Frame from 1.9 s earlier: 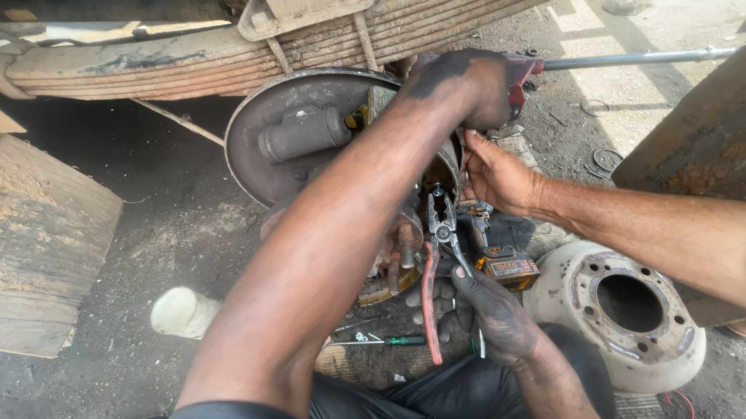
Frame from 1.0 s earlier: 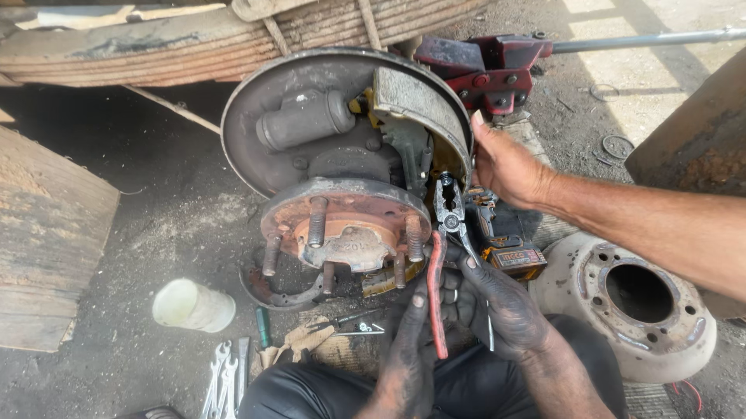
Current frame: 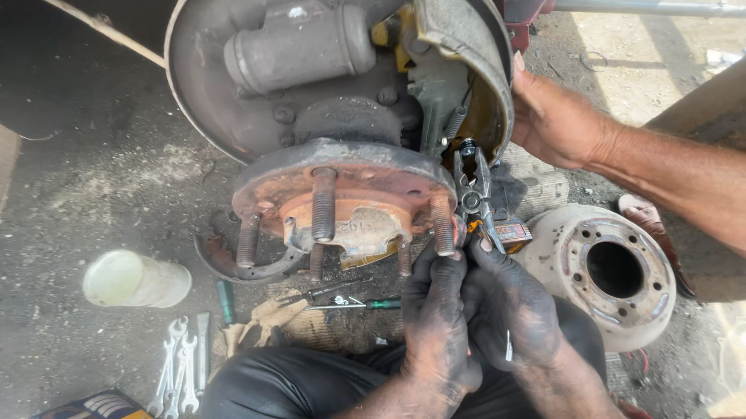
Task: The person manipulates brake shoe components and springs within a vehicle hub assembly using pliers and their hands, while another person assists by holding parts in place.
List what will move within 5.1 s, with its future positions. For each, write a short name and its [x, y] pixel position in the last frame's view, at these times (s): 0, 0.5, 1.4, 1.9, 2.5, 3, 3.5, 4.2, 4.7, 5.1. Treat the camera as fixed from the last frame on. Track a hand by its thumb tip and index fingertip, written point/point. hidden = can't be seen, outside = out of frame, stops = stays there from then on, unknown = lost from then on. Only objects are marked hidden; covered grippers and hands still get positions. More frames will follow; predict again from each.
pliers with one red handle: [471, 209] [481, 214] [470, 237] [464, 220] [471, 219] [465, 234] [470, 231] [479, 216] [486, 208] [490, 200]
small hold-down spring with silver cap: [467, 148] [463, 145] [459, 159] [454, 154] [459, 151] [463, 152] [463, 152] [476, 149] [490, 149] [494, 143]
left hand: [454, 256]/[461, 240] [452, 250]/[466, 230] [444, 263]/[454, 235] [458, 260]/[449, 229] [456, 257]/[447, 219] [444, 274]/[437, 246] [461, 292]/[436, 251] [471, 274]/[470, 267] [475, 264]/[461, 256] [491, 271]/[457, 250]
right hand: [514, 86]/[465, 100] [466, 241]/[441, 244] [484, 253]/[432, 253] [481, 240]/[445, 239] [459, 242]/[442, 236] [477, 264]/[427, 243] [494, 262]/[440, 234] [495, 234]/[452, 225] [515, 215]/[456, 220] [516, 215]/[458, 229]

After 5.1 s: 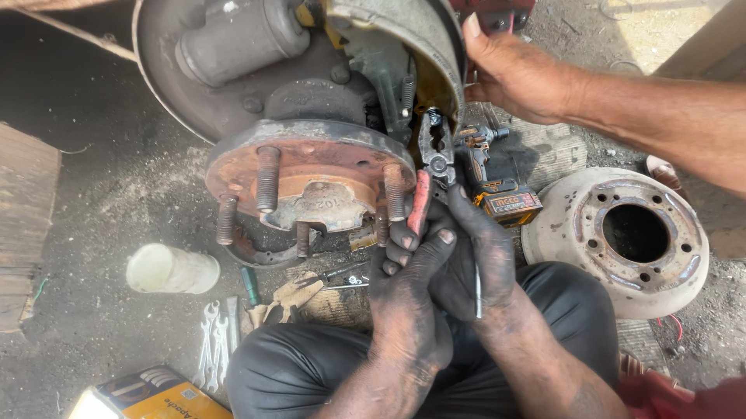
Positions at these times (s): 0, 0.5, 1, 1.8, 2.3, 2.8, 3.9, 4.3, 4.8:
pliers with one red handle: [437, 175] [432, 177] [404, 188] [432, 194] [433, 192] [434, 195] [434, 192] [445, 191] [451, 197]
small hold-down spring with silver cap: [434, 118] [424, 122] [388, 127] [429, 124] [424, 122] [425, 124] [418, 124] [431, 125] [440, 125]
left hand: [443, 244]/[417, 227] [444, 251]/[434, 236] [425, 247]/[426, 235] [407, 242]/[432, 228] [415, 236]/[452, 237] [402, 225]/[430, 287] [411, 211]/[436, 257] [420, 205]/[452, 256] [423, 204]/[454, 259]
right hand: [462, 186]/[402, 205] [446, 191]/[406, 200] [412, 202]/[392, 200] [440, 208]/[410, 211] [437, 216]/[415, 198] [433, 213]/[416, 206] [479, 249]/[454, 220] [487, 241]/[462, 216] [494, 237]/[463, 229]

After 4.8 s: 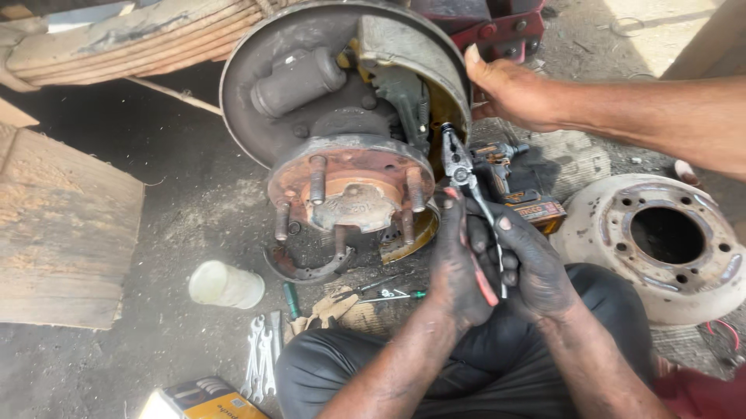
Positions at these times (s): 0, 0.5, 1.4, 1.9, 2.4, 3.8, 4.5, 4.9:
pliers with one red handle: [464, 189] [452, 184] [445, 197] [432, 188] [432, 190] [452, 217] [469, 207] [467, 202]
small hold-down spring with silver cap: [448, 128] [432, 131] [440, 132] [437, 128] [440, 128] [443, 128] [428, 132] [423, 144]
left hand: [439, 197]/[472, 243] [430, 200]/[476, 211] [426, 219]/[465, 212] [424, 213]/[459, 207] [425, 209]/[466, 212] [460, 235]/[499, 212] [437, 235]/[482, 207] [439, 253]/[485, 209]
right hand: [506, 220]/[478, 217] [471, 232]/[465, 197] [477, 223]/[457, 221] [469, 214]/[449, 208] [477, 214]/[453, 206] [493, 229]/[488, 200] [454, 241]/[472, 190] [478, 209]/[472, 181]

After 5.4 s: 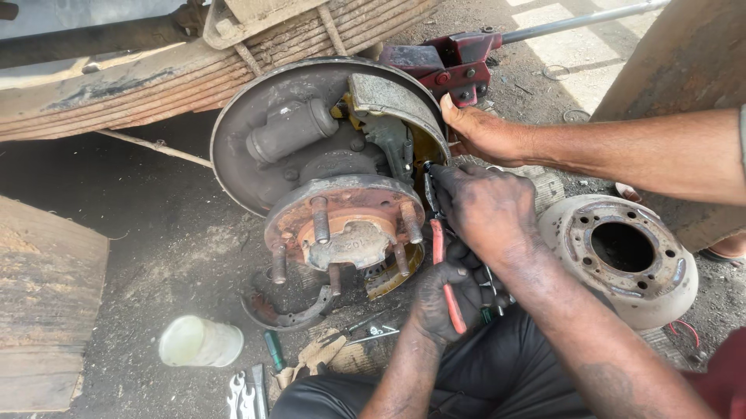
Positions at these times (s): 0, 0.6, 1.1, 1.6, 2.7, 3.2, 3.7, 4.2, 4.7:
pliers with one red handle: [438, 239] [445, 291] [434, 322] [442, 322] [448, 315] stops
yellow brake shoe with grey lining and lever: [410, 112] [410, 112] [410, 112] [410, 112] [416, 122] [420, 119] [423, 122] [403, 116] [398, 113]
small hold-down spring with silver cap: [428, 168] [422, 168] [436, 163] [442, 162] [464, 222] [449, 250] [437, 274] stops
left hand: [461, 271]/[481, 232] [441, 332]/[441, 305] [443, 335]/[436, 311] [434, 310]/[438, 294] [385, 116]/[398, 90] [393, 107]/[398, 94] [400, 116]/[400, 97] [399, 116]/[397, 99] [380, 121]/[377, 91]
right hand: [442, 191]/[438, 172] [438, 193]/[429, 165] [438, 190]/[436, 164] [446, 192]/[444, 164] [457, 238]/[460, 219] [453, 282]/[444, 274] [460, 228]/[460, 218] [414, 131]/[424, 76] [411, 125]/[421, 87]

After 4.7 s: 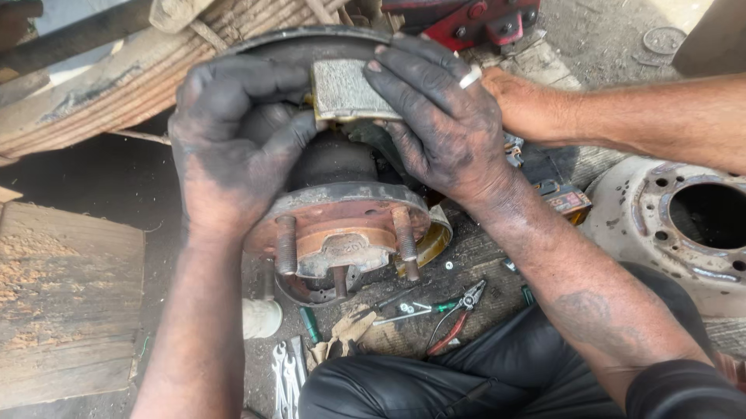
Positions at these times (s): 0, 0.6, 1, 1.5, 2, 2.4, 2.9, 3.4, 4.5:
yellow brake shoe with grey lining and lever: [367, 93] [356, 92] [366, 85] [365, 91] [363, 92] [364, 91] [357, 97] [345, 105] [383, 116]
left hand: [318, 126]/[293, 92] [297, 108]/[285, 82] [275, 109]/[271, 43] [292, 113]/[280, 45] [300, 103]/[292, 56] [278, 94]/[288, 67] [280, 79]/[281, 60] [249, 111]/[263, 82] [278, 112]/[278, 88]
right hand: [368, 120]/[366, 71] [377, 124]/[360, 71] [385, 112]/[363, 71] [384, 117]/[361, 75] [377, 115]/[360, 71] [406, 148]/[419, 114] [409, 183]/[413, 181] [417, 181]/[421, 188] [440, 189]/[459, 163]

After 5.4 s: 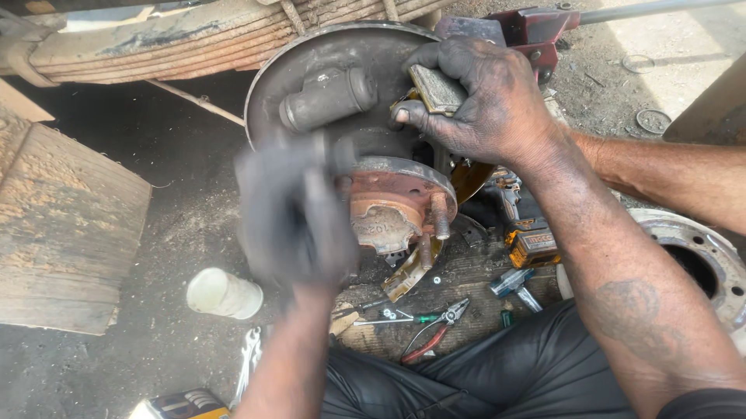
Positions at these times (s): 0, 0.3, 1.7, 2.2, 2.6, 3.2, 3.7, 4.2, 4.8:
yellow brake shoe with grey lining and lever: [443, 99] [440, 99] hidden [463, 86] [454, 85] [433, 86] [414, 88] [402, 91] [417, 89]
left hand: [326, 169]/[331, 165] [429, 334]/[432, 321] [449, 393]/[439, 374] [489, 228]/[492, 217] [481, 161]/[487, 165] [474, 158]/[487, 172] [466, 162]/[476, 162] [463, 156]/[474, 166] [465, 189]/[468, 191]

